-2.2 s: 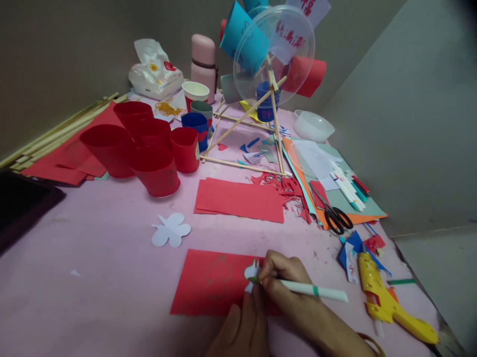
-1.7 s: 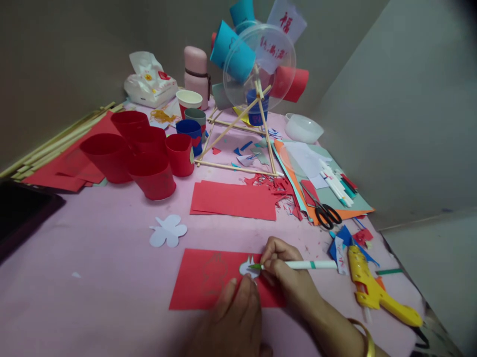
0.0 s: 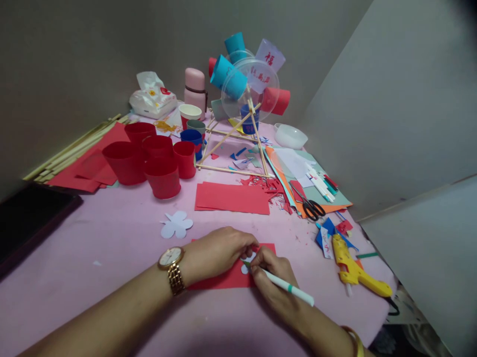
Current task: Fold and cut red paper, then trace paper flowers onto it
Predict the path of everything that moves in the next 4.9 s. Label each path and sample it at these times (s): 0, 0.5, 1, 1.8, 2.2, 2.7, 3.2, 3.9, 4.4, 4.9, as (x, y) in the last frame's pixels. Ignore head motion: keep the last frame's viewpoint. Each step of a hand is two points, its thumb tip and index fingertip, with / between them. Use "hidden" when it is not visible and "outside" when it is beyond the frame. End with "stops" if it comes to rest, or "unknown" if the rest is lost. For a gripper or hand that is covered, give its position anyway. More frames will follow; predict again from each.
white marker with green band: (279, 283) (280, 283) (280, 281) (281, 285) (282, 285) (280, 285) (280, 287) (280, 291) stops
left hand: (244, 253)/(252, 267) (246, 263)/(252, 267) (241, 263)/(252, 266) (242, 265)/(253, 267) (240, 265)/(252, 267) (240, 266)/(254, 267) (238, 261)/(257, 264) (243, 260)/(259, 256) stops
right hand: (256, 271)/(255, 274) (257, 270)/(254, 273) (258, 271)/(255, 274) (258, 274)/(256, 278) (258, 273)/(256, 277) (257, 274)/(255, 278) (256, 276)/(255, 280) (255, 277)/(254, 283) (255, 278)/(254, 286) (257, 280)/(255, 287)

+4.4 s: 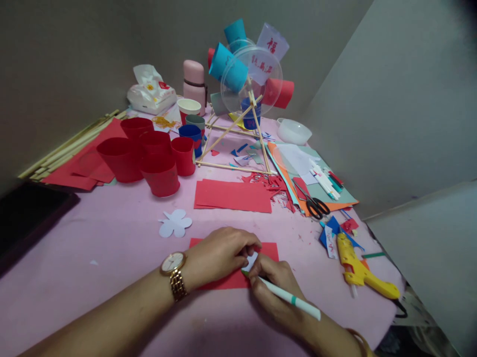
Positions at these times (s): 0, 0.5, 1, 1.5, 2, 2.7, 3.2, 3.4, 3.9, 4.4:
white marker with green band: (282, 294) (284, 294) (287, 295) (290, 292) (291, 288) (290, 286) (292, 287) (293, 287) (294, 287) (304, 272)
right hand: (256, 279)/(255, 287) (258, 281)/(256, 288) (261, 285)/(261, 290) (265, 284)/(262, 288) (264, 277)/(263, 283) (265, 277)/(264, 283) (268, 278)/(264, 284) (268, 280)/(265, 284) (270, 281)/(267, 285) (277, 267)/(277, 272)

